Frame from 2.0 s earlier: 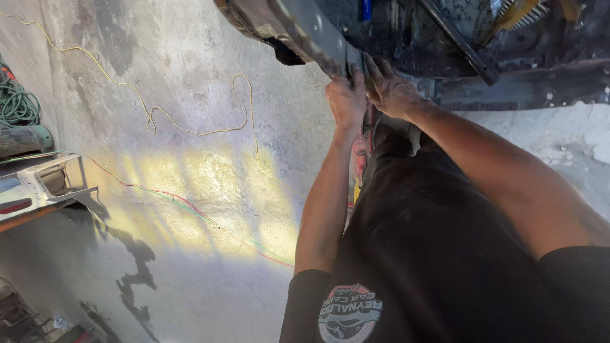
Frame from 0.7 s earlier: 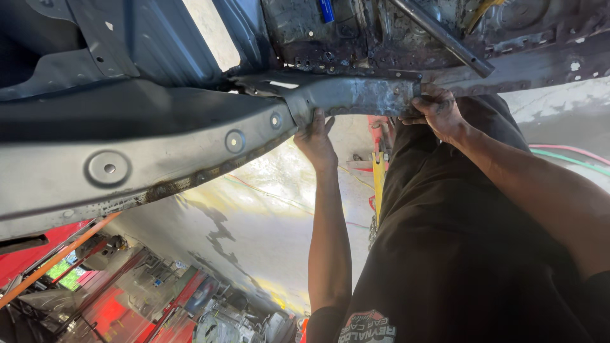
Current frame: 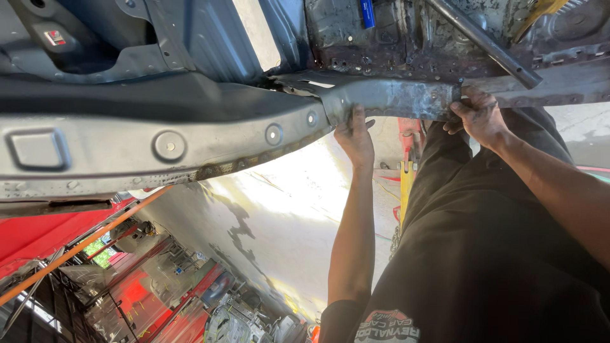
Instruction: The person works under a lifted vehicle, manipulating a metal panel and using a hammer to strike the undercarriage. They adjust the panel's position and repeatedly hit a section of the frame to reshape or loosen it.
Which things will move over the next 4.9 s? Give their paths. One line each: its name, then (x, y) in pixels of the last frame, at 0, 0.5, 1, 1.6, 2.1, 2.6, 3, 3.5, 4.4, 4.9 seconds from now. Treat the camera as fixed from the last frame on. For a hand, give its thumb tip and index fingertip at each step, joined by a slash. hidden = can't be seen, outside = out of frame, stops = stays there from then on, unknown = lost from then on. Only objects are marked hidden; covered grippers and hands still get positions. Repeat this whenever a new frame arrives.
short blue-gray sheet metal panel section: (381, 97) (387, 96) (383, 102) (387, 105) (385, 103) (382, 104) (383, 100) (381, 98) (387, 94) (361, 87)
left hand: (356, 106)/(358, 101) (360, 108)/(364, 104) (359, 114)/(365, 111) (359, 115)/(365, 111) (357, 113)/(363, 109) (355, 116)/(359, 111) (353, 111)/(354, 104) (354, 110)/(353, 104) (363, 100)/(370, 99) (392, 96)/(388, 96)
right hand: (455, 105)/(448, 99) (460, 102)/(455, 96) (457, 114)/(452, 108) (458, 116)/(455, 112) (459, 113)/(457, 112) (453, 118)/(449, 116) (450, 115)/(447, 111) (450, 115)/(447, 112) (455, 106)/(463, 105) (349, 126)/(343, 62)

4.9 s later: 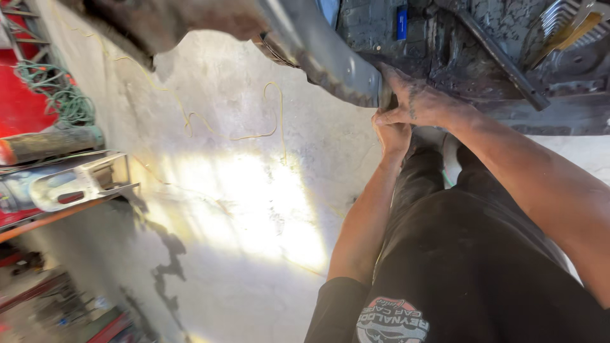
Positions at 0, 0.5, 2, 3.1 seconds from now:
left hand: (405, 112)/(400, 113) (421, 92)/(418, 87) (389, 189)/(388, 182) (419, 234)/(420, 227)
right hand: (378, 121)/(382, 61) (388, 98)/(397, 50) (403, 70)/(409, 26) outside

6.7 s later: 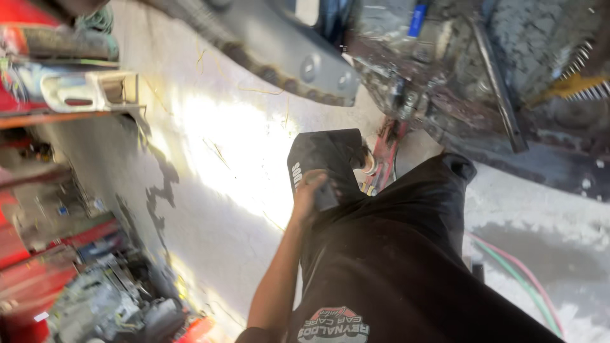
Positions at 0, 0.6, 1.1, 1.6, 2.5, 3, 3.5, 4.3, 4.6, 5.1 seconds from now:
yellow-handled body hammer: hidden hidden (480, 203) (398, 153) (312, 130) hidden hidden (256, 75) (284, 57) (286, 40)
small metal dolly block: (324, 193) (303, 196) (264, 177) (263, 130) (266, 85) (273, 92) (266, 76) (269, 77) (305, 70) (357, 60)
left hand: (324, 178)/(326, 173) (306, 181)/(309, 181) (265, 169)/(268, 163) (261, 121)/(270, 118) (266, 92)/(279, 88) (262, 102)/(289, 96) (251, 81)/(277, 83) (261, 77)/(278, 85) (312, 120)/(324, 121) (414, 58)/(431, 52)

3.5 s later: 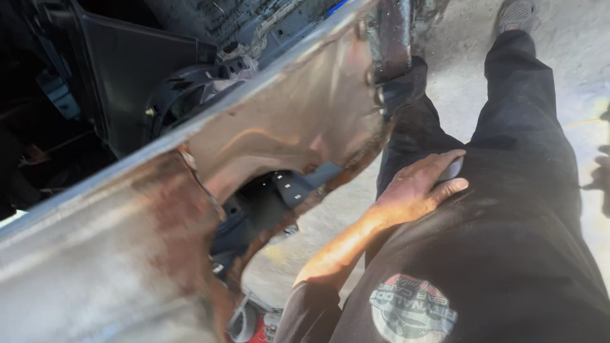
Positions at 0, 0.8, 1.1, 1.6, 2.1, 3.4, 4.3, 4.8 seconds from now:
yellow-handled body hammer: hidden (501, 190) (452, 158) (424, 159) (395, 108) (404, 127) (391, 109) (385, 118)
small metal dolly block: (452, 168) (446, 162) (426, 119) (400, 65) (382, 26) (386, 29) (377, 23) (384, 28)
left hand: (465, 187)/(462, 151) (448, 173)/(457, 147) (517, 73)/(513, 52) (385, 9)/outside (384, 29)/(377, 40) (384, 34)/(384, 24) (366, 33)/(368, 20) (381, 34)/(377, 25)
right hand: (575, 164)/(577, 162) (489, 191)/(484, 188) (446, 165)/(437, 158) (409, 165)/(404, 159) (380, 112)/(372, 106) (387, 142)/(380, 135) (372, 114)/(363, 109) (362, 129)/(360, 123)

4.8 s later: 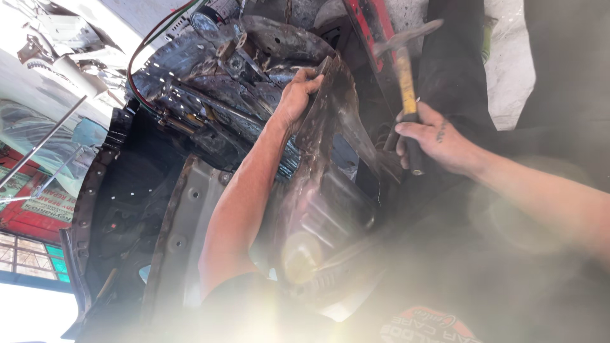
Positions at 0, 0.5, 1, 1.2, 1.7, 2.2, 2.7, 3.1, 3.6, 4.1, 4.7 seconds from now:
yellow-handled body hammer: (407, 86) (440, 70) (372, 94) (404, 66) (467, 57) (429, 84) (366, 105) (370, 114) (396, 100) (433, 139) (373, 144)
small metal dolly block: (322, 69) (316, 70) (314, 71) (316, 73) (312, 75) (310, 82) (293, 90) (286, 97) (294, 93) (289, 109) (284, 119)
left hand: (320, 77)/(323, 71) (310, 73)/(316, 65) (312, 70)/(320, 73) (312, 69)/(319, 75) (308, 77)/(316, 81) (301, 83)/(310, 89) (291, 86)/(293, 88) (283, 99)/(283, 97) (286, 106)/(285, 104) (282, 113)/(281, 109) (278, 126)/(271, 116)
right hand: (398, 127)/(398, 121) (440, 114)/(434, 103) (382, 123)/(379, 129) (416, 109)/(409, 114) (425, 113)/(421, 112) (400, 112)/(399, 112) (384, 131)/(389, 134) (387, 135)/(392, 135) (392, 135)/(391, 132) (393, 155)/(396, 153) (392, 168)/(390, 157)

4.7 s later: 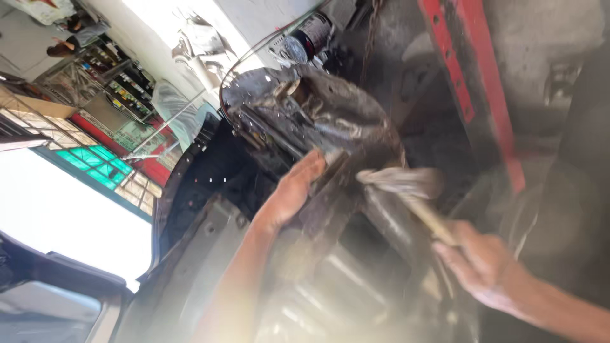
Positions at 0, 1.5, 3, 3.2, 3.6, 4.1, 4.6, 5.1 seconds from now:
yellow-handled body hammer: (424, 212) (481, 180) (479, 167) (433, 163) (485, 182) (415, 195) (437, 196) (416, 193)
small metal dolly block: (330, 159) (346, 139) (358, 124) (355, 132) (359, 134) (354, 138) (348, 151) (346, 150)
left hand: (320, 166)/(320, 152) (334, 150)/(339, 141) (347, 123)/(344, 129) (349, 132)/(349, 134) (347, 138)/(349, 141) (347, 141)/(347, 136) (340, 153)/(341, 147) (340, 156)/(345, 160)
right hand: (440, 248)/(443, 234) (449, 224)/(454, 214) (443, 203)/(449, 202) (435, 212)/(442, 211) (438, 222)/(445, 216) (431, 232)/(440, 227) (436, 238)/(444, 233) (435, 233)/(447, 221)

